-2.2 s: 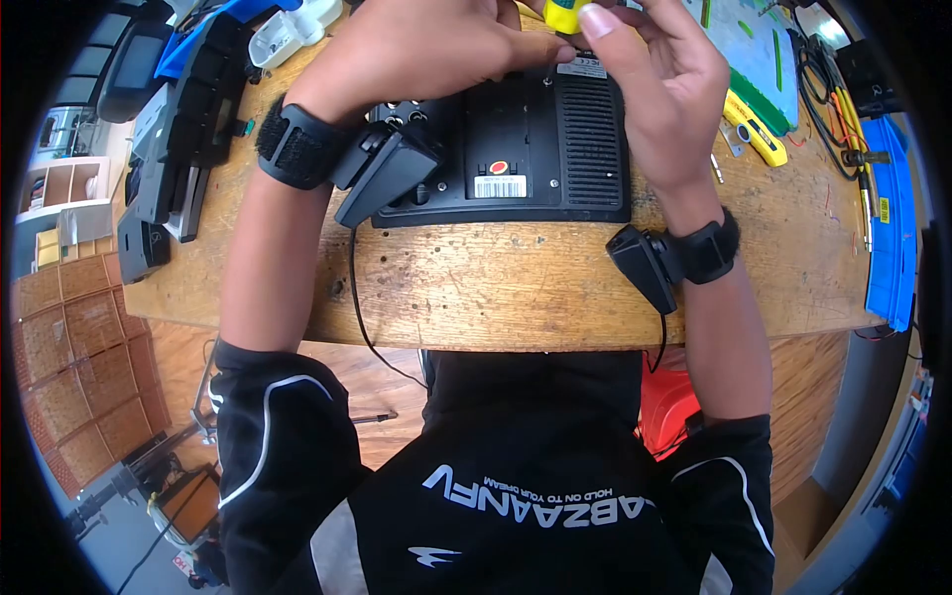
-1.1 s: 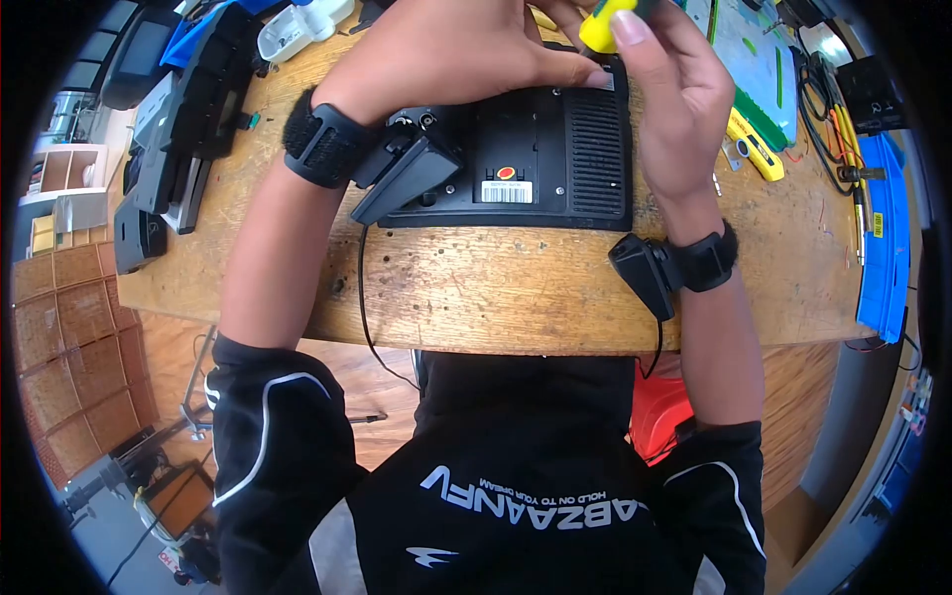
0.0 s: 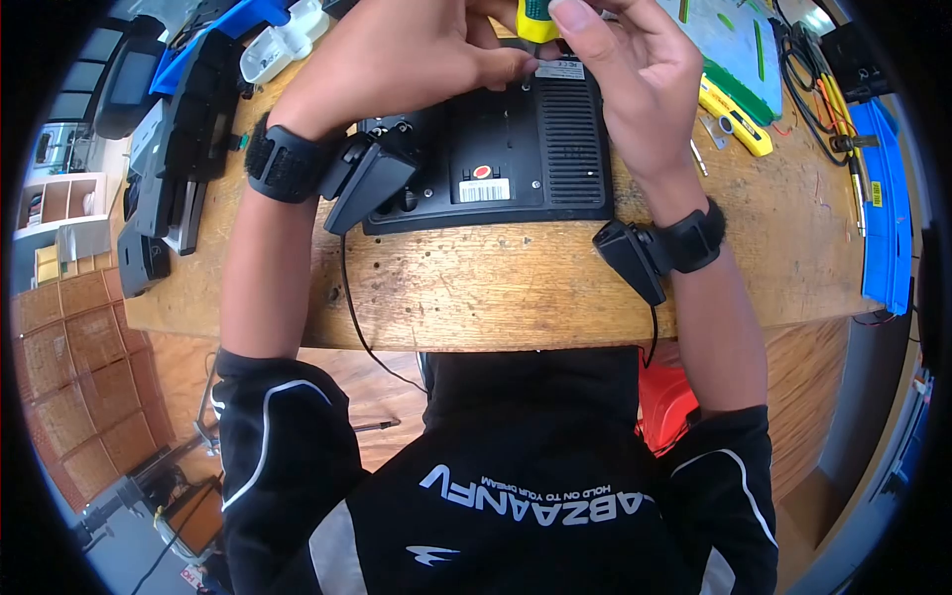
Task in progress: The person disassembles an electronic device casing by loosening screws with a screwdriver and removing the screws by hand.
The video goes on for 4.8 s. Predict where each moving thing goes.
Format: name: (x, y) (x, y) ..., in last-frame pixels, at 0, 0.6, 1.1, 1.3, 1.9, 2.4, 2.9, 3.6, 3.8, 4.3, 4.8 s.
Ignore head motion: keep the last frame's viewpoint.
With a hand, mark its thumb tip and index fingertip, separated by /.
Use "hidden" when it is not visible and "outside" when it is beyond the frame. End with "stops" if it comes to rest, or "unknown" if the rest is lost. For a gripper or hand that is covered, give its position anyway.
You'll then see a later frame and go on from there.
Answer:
green and yellow screwdriver: (537, 18) (533, 20) (542, 20) (543, 10) (571, 11) (612, 12) outside outside outside (573, 3) (582, 3)
left hand: (527, 60)/(527, 27) (544, 69)/(537, 51) (563, 58)/(550, 32) (511, 50)/(501, 28) (545, 58)/(543, 37) (540, 53)/(539, 46) (555, 51)/(526, 44) (557, 51)/(520, 44) (553, 52)/(524, 47) (538, 61)/(525, 49) (530, 76)/(520, 55)
right hand: (551, 9)/outside (533, 26)/outside (529, 5)/outside (535, 24)/outside (531, 42)/outside (535, 21)/outside (539, 15)/outside (538, 14)/outside (534, 22)/outside (531, 28)/outside (569, 7)/outside

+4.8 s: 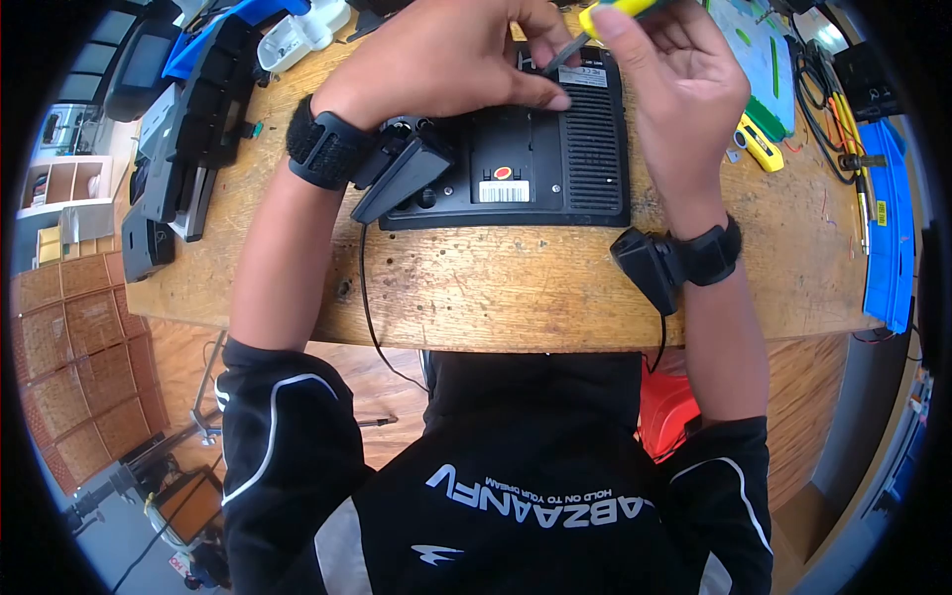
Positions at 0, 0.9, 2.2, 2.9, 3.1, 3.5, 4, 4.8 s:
green and yellow screwdriver: (613, 13) (640, 15) (514, 108) (495, 104) (490, 98) (512, 101) (490, 93) (516, 110)
black monitor casing marked HQ: (506, 143) (506, 143) (491, 136) (476, 136) (481, 133) (484, 142) (469, 144) (479, 140)
left hand: (558, 81)/(548, 60) (420, 50)/(418, 49) (435, 170)/(455, 95) (458, 196)/(473, 129) (456, 198)/(468, 151) (461, 207)/(473, 153) (446, 204)/(451, 172) (472, 187)/(476, 151)
right hand: (601, 16)/outside (644, 12)/outside (479, 155)/(481, 61) (491, 159)/(488, 59) (487, 159)/(487, 58) (473, 173)/(477, 58) (481, 166)/(494, 63) (459, 195)/(454, 81)

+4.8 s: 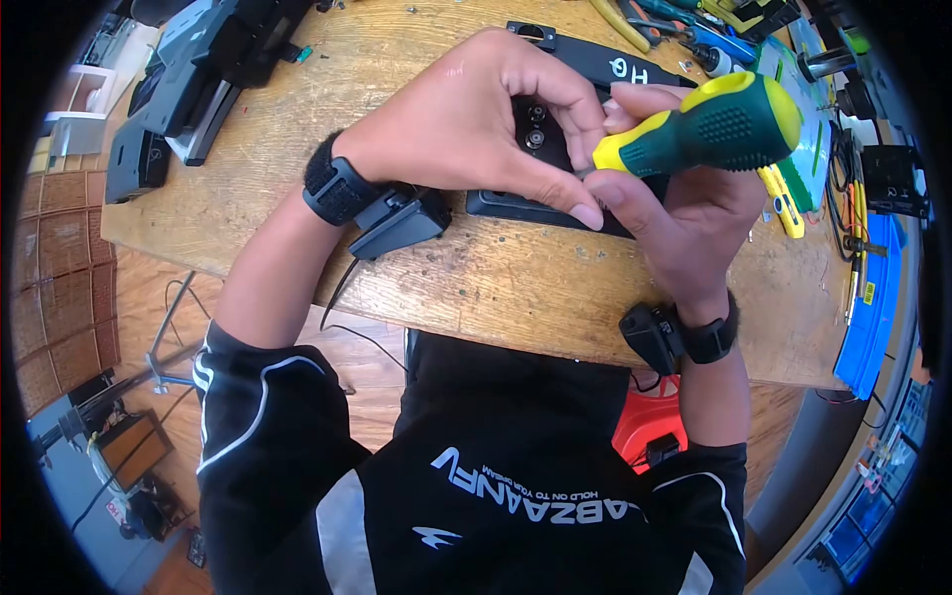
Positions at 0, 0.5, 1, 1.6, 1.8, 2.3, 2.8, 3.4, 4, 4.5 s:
green and yellow screwdriver: (672, 138) (639, 113) (578, 89) (741, 99) (751, 86) (749, 80) (747, 77) (744, 79) (742, 78) (724, 106)
small silver screw: hidden hidden hidden (571, 195) (571, 196) outside (400, 2) hidden hidden hidden
left hand: (588, 188)/(600, 154) (571, 197)/(592, 145) (581, 191)/(546, 155) (544, 192)/(570, 178) (557, 198)/(563, 176) outside (389, 3)/outside (414, 14)/outside (434, 16)/(440, 2) (595, 113)/(615, 90)
right hand: (583, 194)/(620, 82) (584, 191)/(626, 87) (576, 181)/(615, 78) (696, 107)/(712, 52) (735, 77)/(735, 50) (733, 69)/(732, 49) (728, 71)/(725, 51) (723, 73)/(720, 52) (725, 72)/(720, 47) (671, 111)/(684, 48)

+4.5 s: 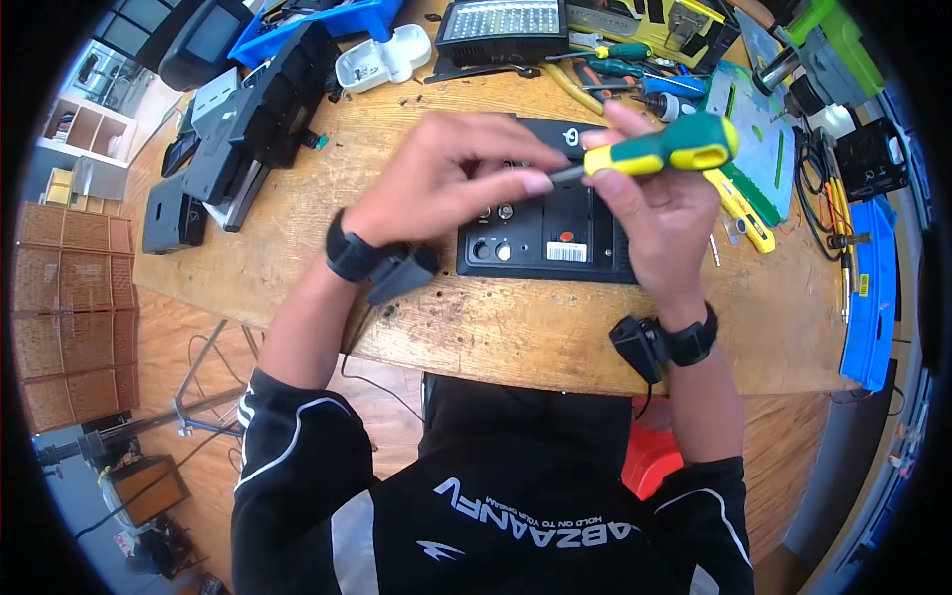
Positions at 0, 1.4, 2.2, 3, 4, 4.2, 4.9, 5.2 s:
green and yellow screwdriver: (640, 156) (512, 85) (524, 111) (531, 105) (520, 102) (525, 101) (561, 108) (556, 111)
left hand: (537, 187)/(553, 164) (520, 157)/(517, 136) (532, 182)/(512, 156) (516, 177)/(526, 156) (510, 160)/(517, 144) (515, 166)/(525, 154) (523, 165)/(529, 143) (520, 169)/(520, 157)
right hand: (593, 173)/(604, 115) (586, 178)/(593, 131) (562, 211)/(536, 141) (548, 211)/(522, 146) (540, 215)/(518, 143) (540, 214)/(518, 140) (540, 223)/(516, 144) (540, 223)/(519, 141)

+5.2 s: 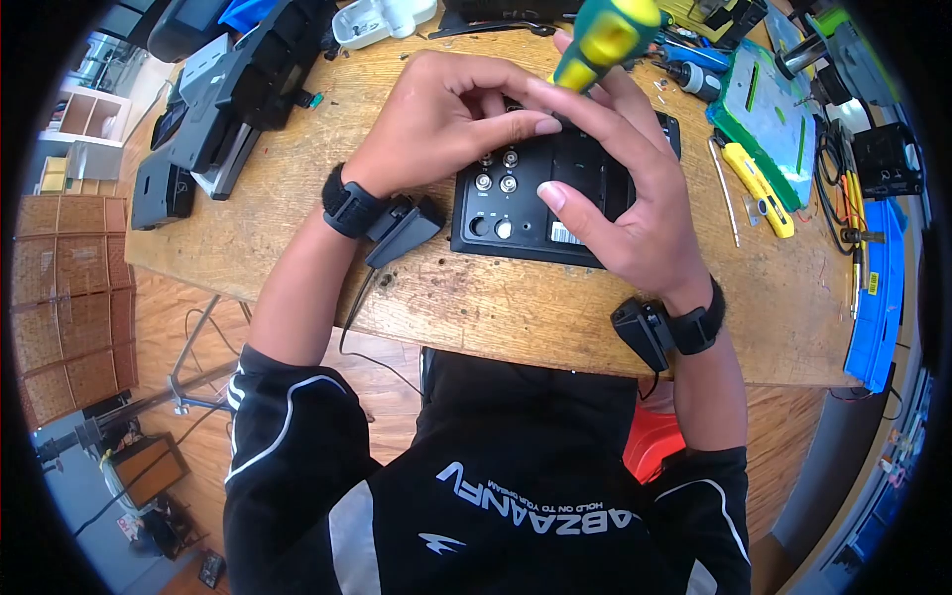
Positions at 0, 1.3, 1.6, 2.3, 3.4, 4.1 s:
green and yellow screwdriver: (582, 64) (556, 53) (654, 49) (685, 75) (690, 80) (671, 153)
small silver screw: hidden hidden (547, 135) (387, 36) (422, 51) hidden
left hand: (537, 126)/(537, 114) (523, 148)/(527, 112) (528, 139)/(527, 117) (381, 38)/(378, 32) (409, 51)/(404, 41) (595, 219)/(612, 183)
right hand: (561, 186)/(540, 92) (556, 192)/(538, 97) (609, 139)/(616, 78) (659, 96)/(682, 95) (664, 102)/(693, 92) (658, 191)/(629, 113)

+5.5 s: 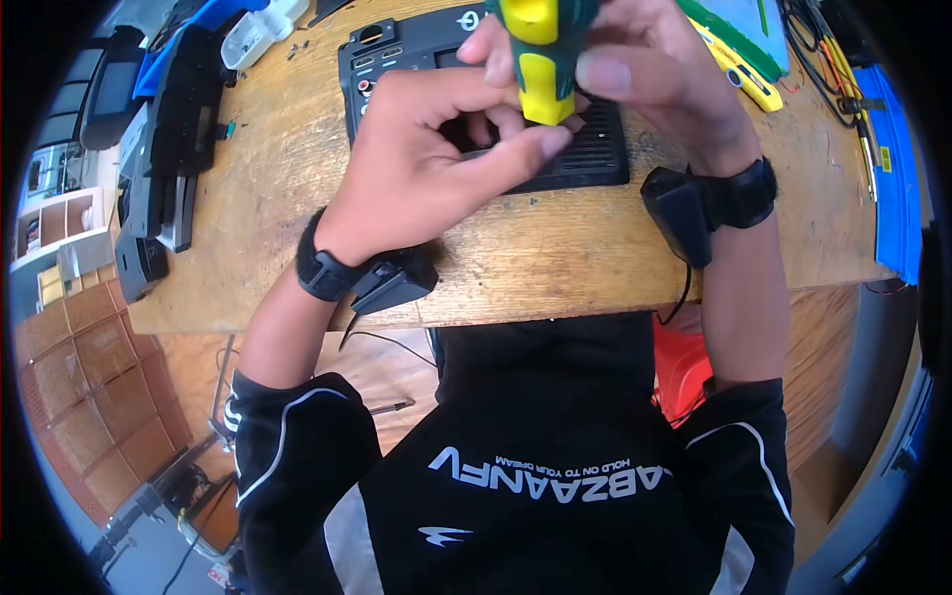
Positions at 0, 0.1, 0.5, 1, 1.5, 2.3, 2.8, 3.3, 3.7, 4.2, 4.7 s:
green and yellow screwdriver: (543, 71) (549, 68) (484, 62) (490, 67) (492, 52) (512, 50) (532, 50) outside outside outside outside
left hand: (556, 146)/(531, 141) (556, 144)/(522, 144) (558, 157)/(521, 125) (551, 153)/(523, 112) (538, 145)/(517, 117) (550, 148)/(519, 138) (516, 165)/(535, 130) (547, 156)/(571, 136) (554, 161)/(560, 140) (538, 157)/(544, 141) (546, 158)/(527, 137)
right hand: (620, 85)/outside (620, 71)/(478, 7) (537, 119)/(465, 27) (570, 126)/(479, 26) (589, 99)/(461, 10) (565, 127)/(467, 5) (573, 92)/(469, 3) outside outside outside outside

